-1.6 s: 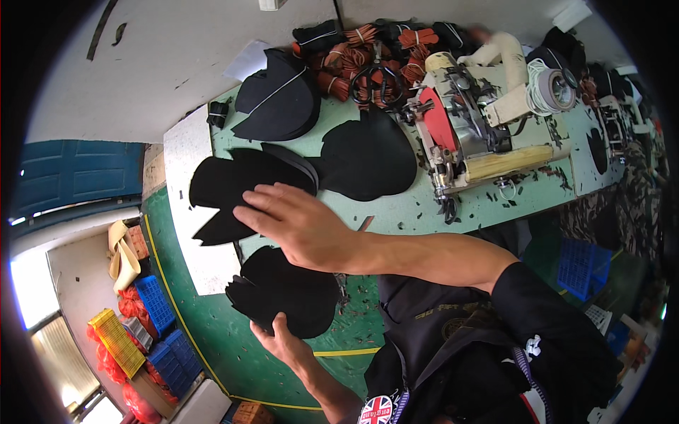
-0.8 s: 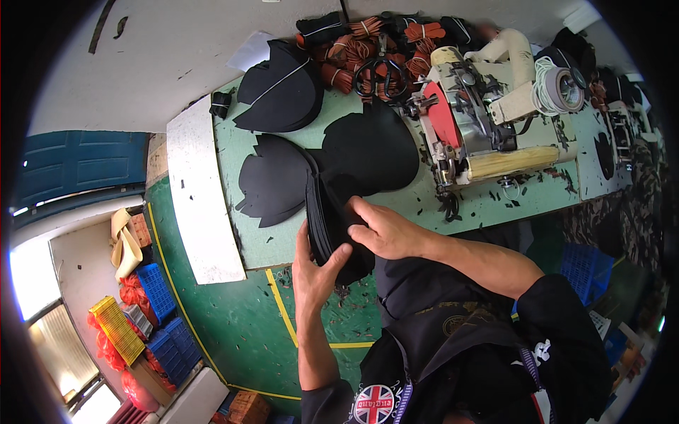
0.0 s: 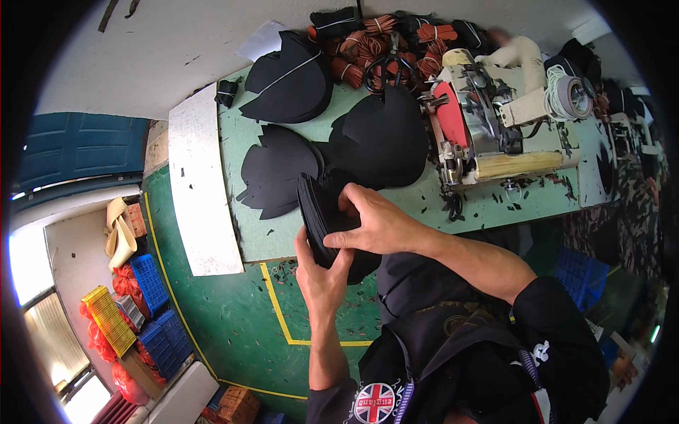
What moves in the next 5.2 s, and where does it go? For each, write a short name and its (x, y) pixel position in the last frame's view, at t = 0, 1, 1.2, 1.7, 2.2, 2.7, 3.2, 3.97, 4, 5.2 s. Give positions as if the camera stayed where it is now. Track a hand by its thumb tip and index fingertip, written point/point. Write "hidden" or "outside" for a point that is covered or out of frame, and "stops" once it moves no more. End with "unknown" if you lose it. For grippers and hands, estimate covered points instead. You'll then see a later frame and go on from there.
stack of black leather pieces: (329, 220) (316, 248) (335, 217) (306, 238) (332, 217) (313, 239) (312, 232) (305, 241) (309, 238) (314, 254)
black notched leather piece: hidden hidden hidden (365, 175) (380, 139) (380, 139) (380, 139) hidden hidden hidden
black notched leather piece: hidden hidden hidden hidden hidden (331, 186) (290, 164) (290, 164) (290, 164) hidden
left hand: (347, 244)/(304, 225) (331, 267)/(293, 257) (358, 241)/(317, 221) (295, 252)/(284, 242) (349, 241)/(319, 225) (300, 252)/(290, 240) (322, 262)/(303, 254) (297, 256)/(290, 248) (304, 254)/(294, 246) (316, 259)/(305, 254)
right hand: (330, 239)/(346, 207) (321, 264)/(335, 235) (340, 237)/(355, 217) (392, 162)/(390, 144) (332, 239)/(350, 208) (348, 196)/(339, 176) (314, 257)/(331, 230) (389, 138)/(396, 115) (378, 152)/(388, 126) (304, 245)/(310, 214)

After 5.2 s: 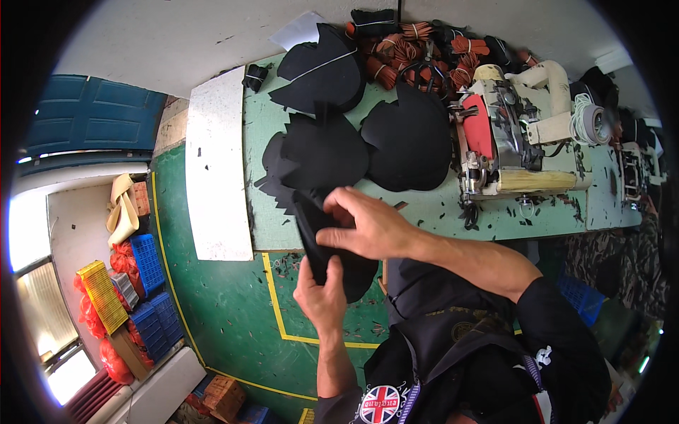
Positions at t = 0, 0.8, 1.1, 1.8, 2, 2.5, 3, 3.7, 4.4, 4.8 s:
stack of black leather pieces: (331, 249) (323, 247) (347, 233) (345, 245) (311, 260) (343, 238) (288, 261) hidden hidden hidden
pile of black leather pieces: (316, 155) (316, 155) (316, 155) (316, 155) (316, 155) (316, 155) (316, 155) (322, 165) (328, 199) (303, 215)
pile of black leather pieces: (408, 140) (408, 140) (408, 140) (408, 140) (408, 140) (408, 140) (408, 140) (411, 139) (402, 146) (392, 162)
black notched leather piece: hidden (392, 181) (415, 137) (415, 137) (415, 137) (415, 137) hidden hidden hidden hidden
black notched leather piece: hidden hidden hidden (338, 205) (318, 146) (334, 150) hidden hidden hidden hidden
black notched leather piece: hidden hidden hidden hidden hidden hidden (344, 172) (403, 143) hidden hidden
left hand: (331, 255)/(320, 249) (309, 253)/(303, 240) (339, 245)/(332, 239) (333, 241)/(327, 230) (302, 269)/(295, 258) (352, 256)/(339, 244) (265, 277)/(251, 252) (287, 152)/(248, 148) (300, 193)/(285, 184) (270, 212)/(248, 193)
right hand: (323, 238)/(331, 208) (406, 161)/(405, 149) (367, 213)/(379, 180) (369, 219)/(357, 196) (361, 183)/(344, 152) (341, 249)/(349, 223) (390, 188)/(381, 167) (415, 162)/(448, 150) (407, 156)/(426, 142) (394, 169)/(410, 159)

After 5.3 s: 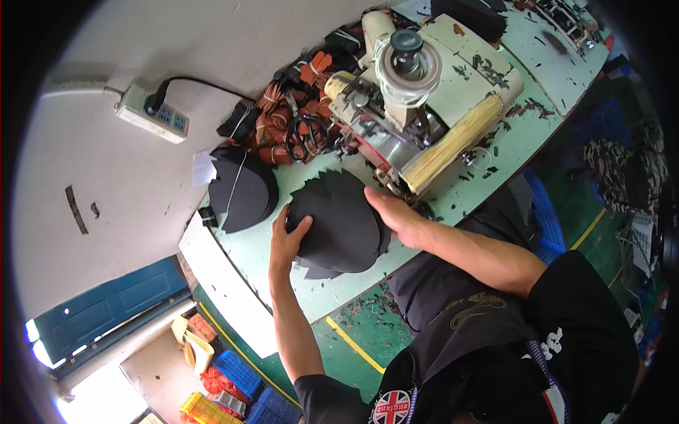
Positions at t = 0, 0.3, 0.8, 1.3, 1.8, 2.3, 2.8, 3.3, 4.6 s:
pile of black leather pieces: (337, 223) (348, 229) stops
black notched leather piece: hidden hidden (395, 262) (448, 194) (455, 189) (491, 80) (489, 79) (489, 79) hidden
black notched leather piece: hidden hidden hidden hidden hidden hidden (434, 201) (444, 201) (494, 73)
left hand: (308, 222)/(290, 204) (327, 220)/(315, 193) (376, 231)/(377, 213) (401, 159)/(393, 157) (406, 143)/(397, 143) (342, 220)/(335, 202) (395, 170)/(388, 166) (398, 152)/(390, 154) (343, 217)/(327, 199)
right hand: (364, 191)/(363, 200) (369, 244)/(384, 223) (426, 257)/(422, 208) (470, 169)/(454, 159) (482, 191)/(474, 165) (513, 133)/(500, 114) (467, 192)/(449, 173) (461, 147)/(444, 140) (446, 135)/(451, 130)

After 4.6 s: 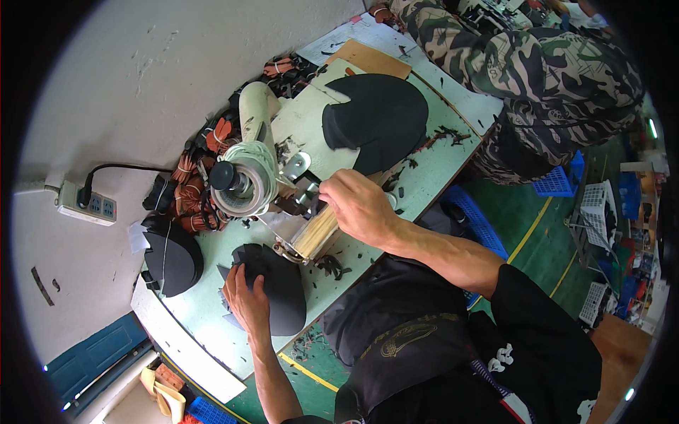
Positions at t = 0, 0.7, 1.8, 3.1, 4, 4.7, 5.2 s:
black notched leather piece: hidden (270, 288) (349, 244) (374, 117) hidden hidden hidden
black notched leather piece: hidden hidden hidden (346, 258) (380, 113) (380, 113) hidden
black notched leather piece: hidden hidden hidden hidden (310, 302) (347, 245) (382, 121)
left hand: (257, 280)/(240, 266) (250, 286)/(239, 281) (293, 213)/(288, 215) (290, 222)/(283, 223) (290, 273)/(289, 262) (292, 213)/(288, 215) (252, 284)/(244, 268)
right hand: (328, 198)/(331, 195) (368, 175)/(374, 143) (367, 228)/(356, 207) (354, 220)/(338, 212) (355, 293)/(340, 287) (369, 235)/(358, 212) (410, 183)/(389, 171)

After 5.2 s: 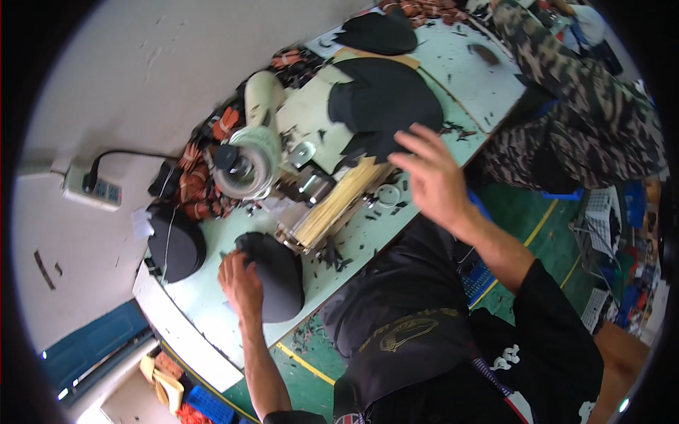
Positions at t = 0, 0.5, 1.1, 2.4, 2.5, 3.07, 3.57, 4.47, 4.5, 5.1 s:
black notched leather piece: (272, 276) (346, 248) (371, 217) (389, 107) (389, 107) (389, 107) (389, 107) hidden hidden hidden
black notched leather piece: hidden hidden hidden (358, 238) (363, 244) (343, 266) (367, 276) (391, 108) stops
black notched leather piece: hidden hidden hidden hidden hidden hidden hidden (268, 276) (269, 275) (304, 289)
left hand: (254, 270)/(247, 254) (294, 217)/(289, 215) (268, 224)/(264, 218) (301, 204)/(296, 201) (307, 224)/(303, 216) (341, 298)/(351, 287) (359, 297)/(354, 289) (240, 275)/(227, 260) (239, 276)/(227, 260) (280, 269)/(281, 259)
right hand: (416, 174)/(395, 160) (354, 215)/(337, 201) (425, 198)/(449, 145) (386, 227)/(375, 204) (392, 237)/(389, 201) (387, 284)/(384, 285) (379, 287)/(376, 277) (416, 167)/(395, 160) (413, 178)/(392, 174) (357, 286)/(341, 277)

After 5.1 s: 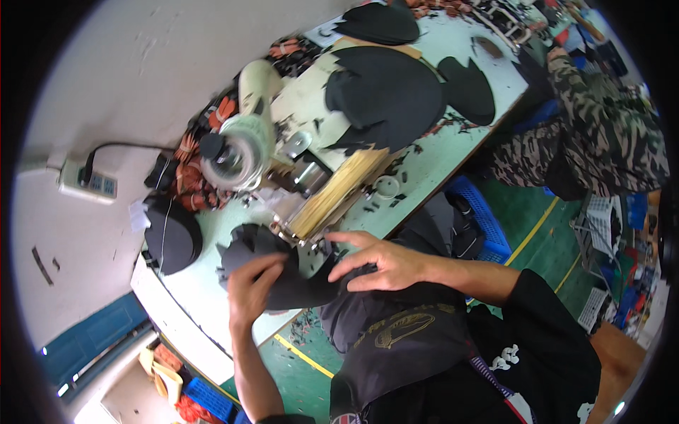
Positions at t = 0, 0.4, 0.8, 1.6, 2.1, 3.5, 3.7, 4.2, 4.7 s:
black notched leather piece: (299, 284) (345, 239) (348, 228) (387, 100) (387, 100) hidden hidden hidden hidden
black notched leather piece: hidden hidden hidden (325, 256) (349, 231) (387, 100) (387, 100) hidden hidden
black notched leather piece: hidden hidden hidden hidden hidden (347, 231) (346, 228) (405, 105) (405, 105)
black notched leather piece: hidden hidden hidden hidden hidden hidden hidden (265, 273) (342, 237)
left hand: (276, 263)/(277, 253) (291, 206)/(288, 208) (291, 194)/(286, 194) (283, 235)/(284, 225) (294, 196)/(288, 198) (292, 196)/(287, 197) (280, 198)/(277, 195) (251, 272)/(246, 264) (290, 205)/(285, 206)
right hand: (354, 282)/(337, 272) (351, 195)/(335, 186) (379, 210)/(370, 184) (353, 256)/(334, 240) (362, 207)/(349, 190) (362, 202)/(346, 188) (387, 223)/(386, 182) (424, 167)/(401, 145) (352, 203)/(337, 191)

